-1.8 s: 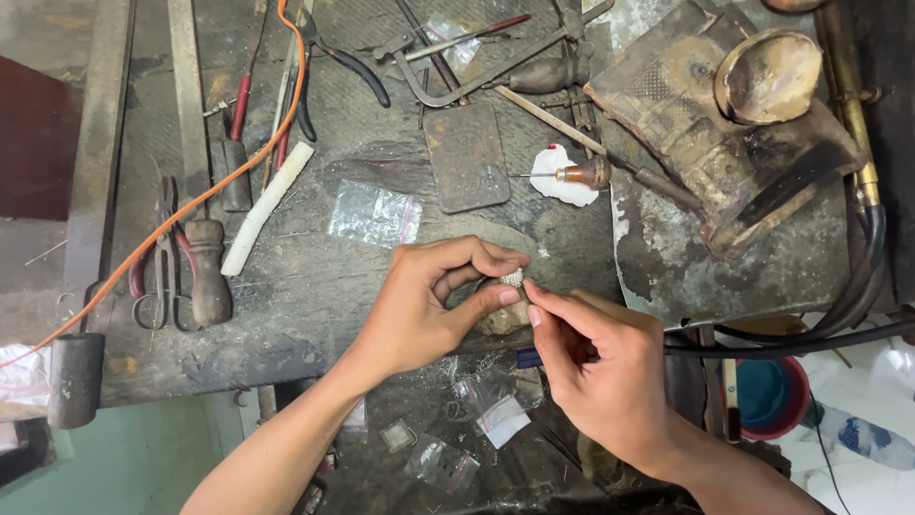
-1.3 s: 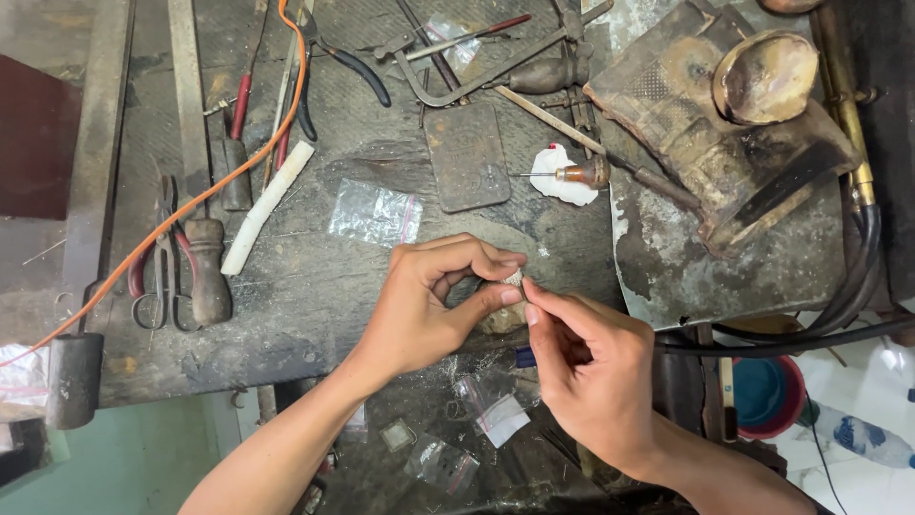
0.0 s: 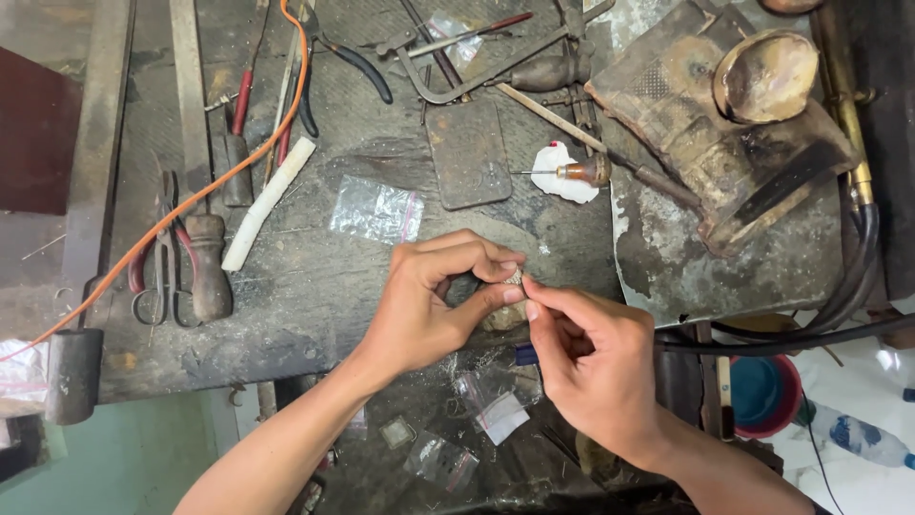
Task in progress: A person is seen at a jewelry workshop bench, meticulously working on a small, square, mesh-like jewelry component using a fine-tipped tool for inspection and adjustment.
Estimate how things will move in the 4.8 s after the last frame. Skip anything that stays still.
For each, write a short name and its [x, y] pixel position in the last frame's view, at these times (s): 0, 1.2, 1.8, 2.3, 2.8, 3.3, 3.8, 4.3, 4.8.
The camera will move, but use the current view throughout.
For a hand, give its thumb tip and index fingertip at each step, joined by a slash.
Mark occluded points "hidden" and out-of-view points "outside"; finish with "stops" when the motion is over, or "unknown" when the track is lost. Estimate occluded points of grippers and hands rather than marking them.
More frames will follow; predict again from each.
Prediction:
thin fine-tipped metal tool: [558, 318] [533, 295] [527, 241] [522, 196] [543, 283] stops
right hand: [530, 309]/[521, 289] [534, 311]/[521, 286] [546, 195]/[511, 177] [525, 193]/[505, 180] [561, 293]/[539, 265] [552, 302]/[531, 271] stops

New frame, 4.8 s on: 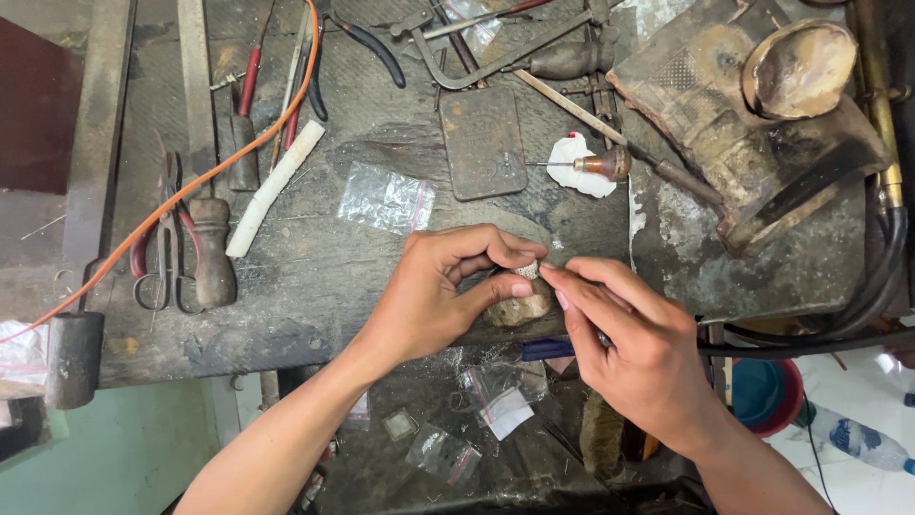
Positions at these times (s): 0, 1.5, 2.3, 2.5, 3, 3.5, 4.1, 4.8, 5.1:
small square silver mesh jewelry piece: [528, 270] [509, 245] [483, 212] [489, 211] [490, 214] [488, 217] [493, 221] [516, 243] [529, 259]
thin fine-tipped metal tool: [558, 289] hidden [601, 237] [659, 269] [646, 289] [634, 308] [586, 294] [604, 289] [611, 287]
left hand: [533, 287]/[520, 281] [513, 263]/[503, 249] [484, 228]/[474, 216] [491, 226]/[481, 214] [493, 232]/[483, 217] [489, 234]/[479, 222] [497, 239]/[487, 224] [518, 262]/[518, 237] [530, 275]/[526, 261]
right hand: [564, 297]/[546, 270] [587, 217]/[560, 188] [589, 245]/[579, 200] [618, 323]/[648, 229] [708, 314]/[745, 293] [633, 315]/[688, 263] [590, 303]/[583, 276] [622, 288]/[599, 242] [621, 295]/[600, 268]

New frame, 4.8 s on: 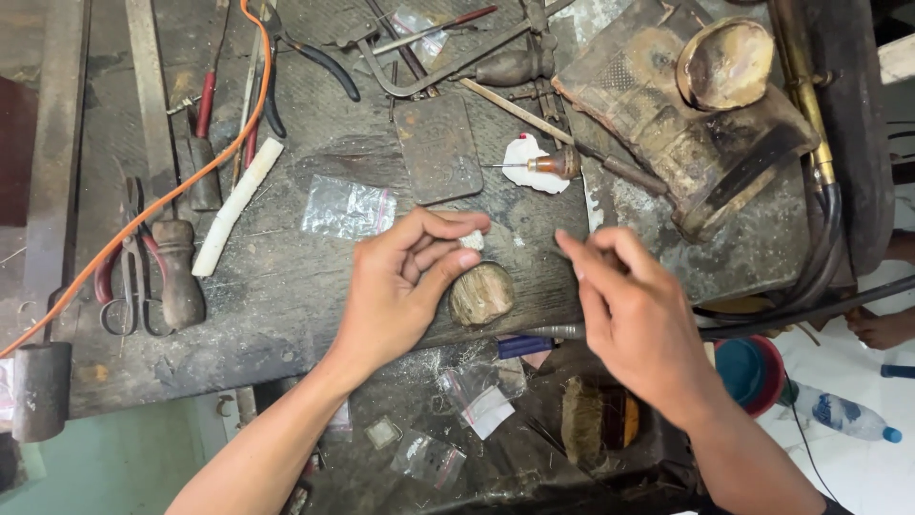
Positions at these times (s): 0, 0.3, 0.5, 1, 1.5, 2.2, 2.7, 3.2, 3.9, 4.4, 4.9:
small square silver mesh jewelry piece: [472, 240] [485, 256] [485, 255] [485, 254] [490, 262] [492, 269] [491, 270] [492, 270] [490, 272] [491, 271] [542, 255]
thin fine-tipped metal tool: [564, 280] [571, 277] [571, 274] [566, 275] [552, 272] [525, 286] hidden hidden hidden [526, 288] [607, 262]
left hand: [476, 259]/[473, 235] [487, 271]/[482, 257] [487, 269]/[479, 256] [488, 269]/[480, 256] [493, 279]/[487, 260] [497, 287]/[487, 269] [501, 283]/[486, 270] [498, 283]/[493, 268] [498, 284]/[492, 272] [496, 285]/[495, 267] [551, 273]/[549, 231]
right hand: [581, 278]/[555, 235] [582, 284]/[559, 260] [577, 281]/[560, 259] [570, 279]/[560, 259] [569, 280]/[552, 260] [534, 296]/[511, 266] [533, 297]/[504, 265] [532, 294]/[507, 266] [532, 303]/[504, 275] [529, 294]/[506, 265] [575, 260]/[586, 227]

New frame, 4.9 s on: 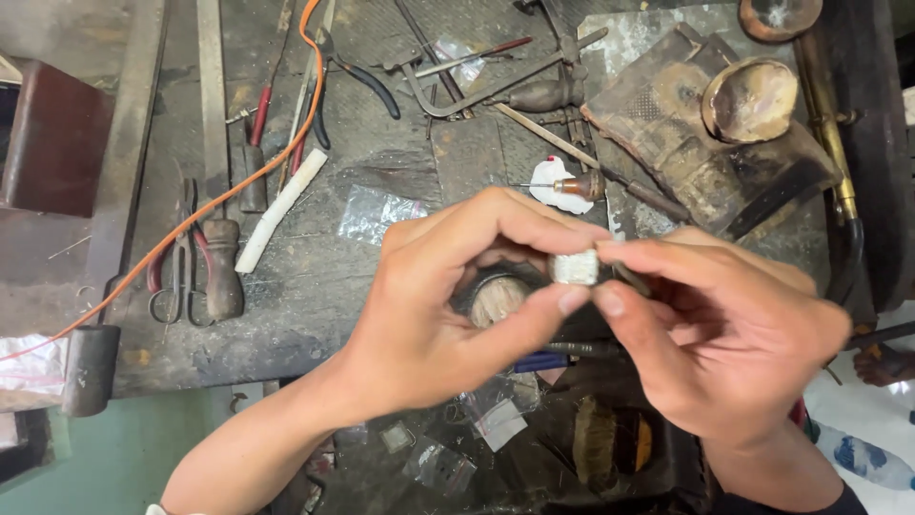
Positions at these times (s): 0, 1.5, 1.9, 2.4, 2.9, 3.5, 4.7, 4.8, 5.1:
small square silver mesh jewelry piece: [575, 267] [571, 264] [519, 274] [519, 281] stops
thin fine-tipped metal tool: [632, 279] [613, 271] [556, 293] [550, 299] hidden hidden hidden hidden hidden
left hand: [582, 285]/[582, 247] [579, 289]/[583, 243] [525, 290]/[533, 267] [523, 296]/[524, 273] [523, 291]/[525, 274] [522, 291]/[526, 276] [515, 292]/[528, 272] stops
right hand: [602, 276]/[613, 246] [610, 286]/[622, 252] [564, 300]/[540, 269] [558, 311]/[533, 277] [558, 315]/[534, 277] [561, 317]/[532, 284] [573, 246]/[538, 217] [564, 227]/[531, 199] [528, 193]/[499, 170]

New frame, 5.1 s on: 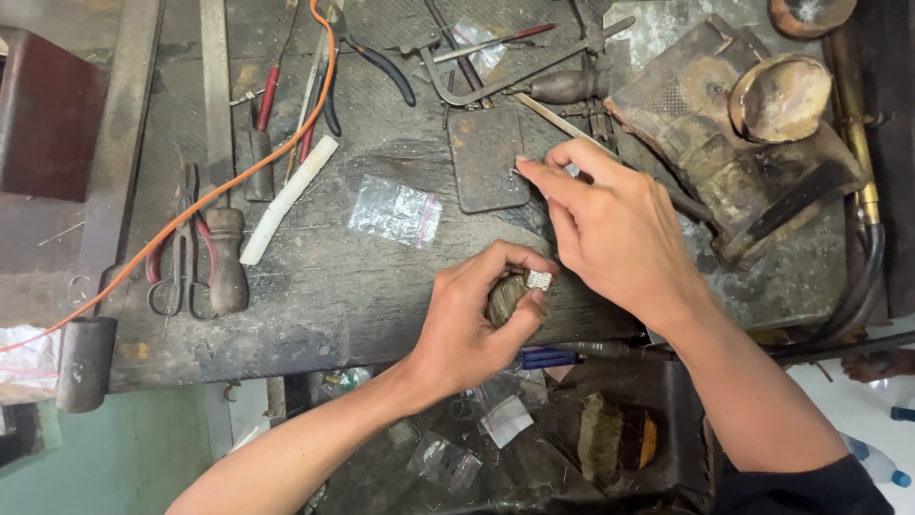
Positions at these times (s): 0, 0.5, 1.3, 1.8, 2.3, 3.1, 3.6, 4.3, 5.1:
thin fine-tipped metal tool: hidden hidden [576, 271] [581, 270] [588, 275] [586, 269] [574, 294] hidden hidden
right hand: [554, 189]/[523, 163] [561, 208]/[525, 189] [597, 288]/[575, 258] [603, 287]/[582, 263] [607, 291]/[584, 261] [606, 286]/[587, 258] [594, 314]/[579, 286] [584, 311]/[557, 284] [584, 312]/[557, 283]

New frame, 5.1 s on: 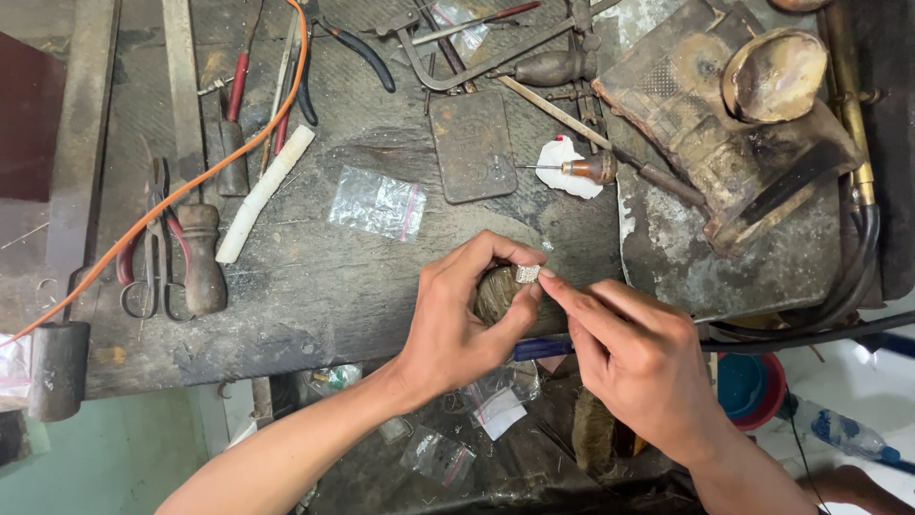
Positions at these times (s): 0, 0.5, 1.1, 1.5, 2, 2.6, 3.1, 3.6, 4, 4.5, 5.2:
small square silver mesh jewelry piece: [528, 273] [527, 273] [529, 275] [528, 275] [528, 275] [527, 277] [528, 277] [588, 249] [646, 273] [662, 281] [526, 258]
thin fine-tipped metal tool: hidden hidden hidden hidden hidden hidden [581, 305] [641, 264] [690, 278] [698, 283] [570, 272]
left hand: [524, 289]/[531, 265] [531, 288]/[536, 267] [526, 289]/[535, 268] [524, 288]/[533, 265] [528, 289]/[534, 268] [533, 289]/[536, 273] [525, 290]/[538, 268] [579, 273]/[595, 220] [627, 294]/[656, 240] [649, 307]/[670, 250] [521, 278]/[534, 249]
right hand: [571, 304]/[543, 275] [576, 309]/[544, 278] [572, 309]/[542, 274] [571, 307]/[541, 273] [574, 310]/[541, 274] [572, 311]/[538, 277] [563, 311]/[546, 268] [601, 256]/[619, 217] [654, 274]/[681, 232] [670, 281]/[692, 240] [575, 282]/[551, 248]

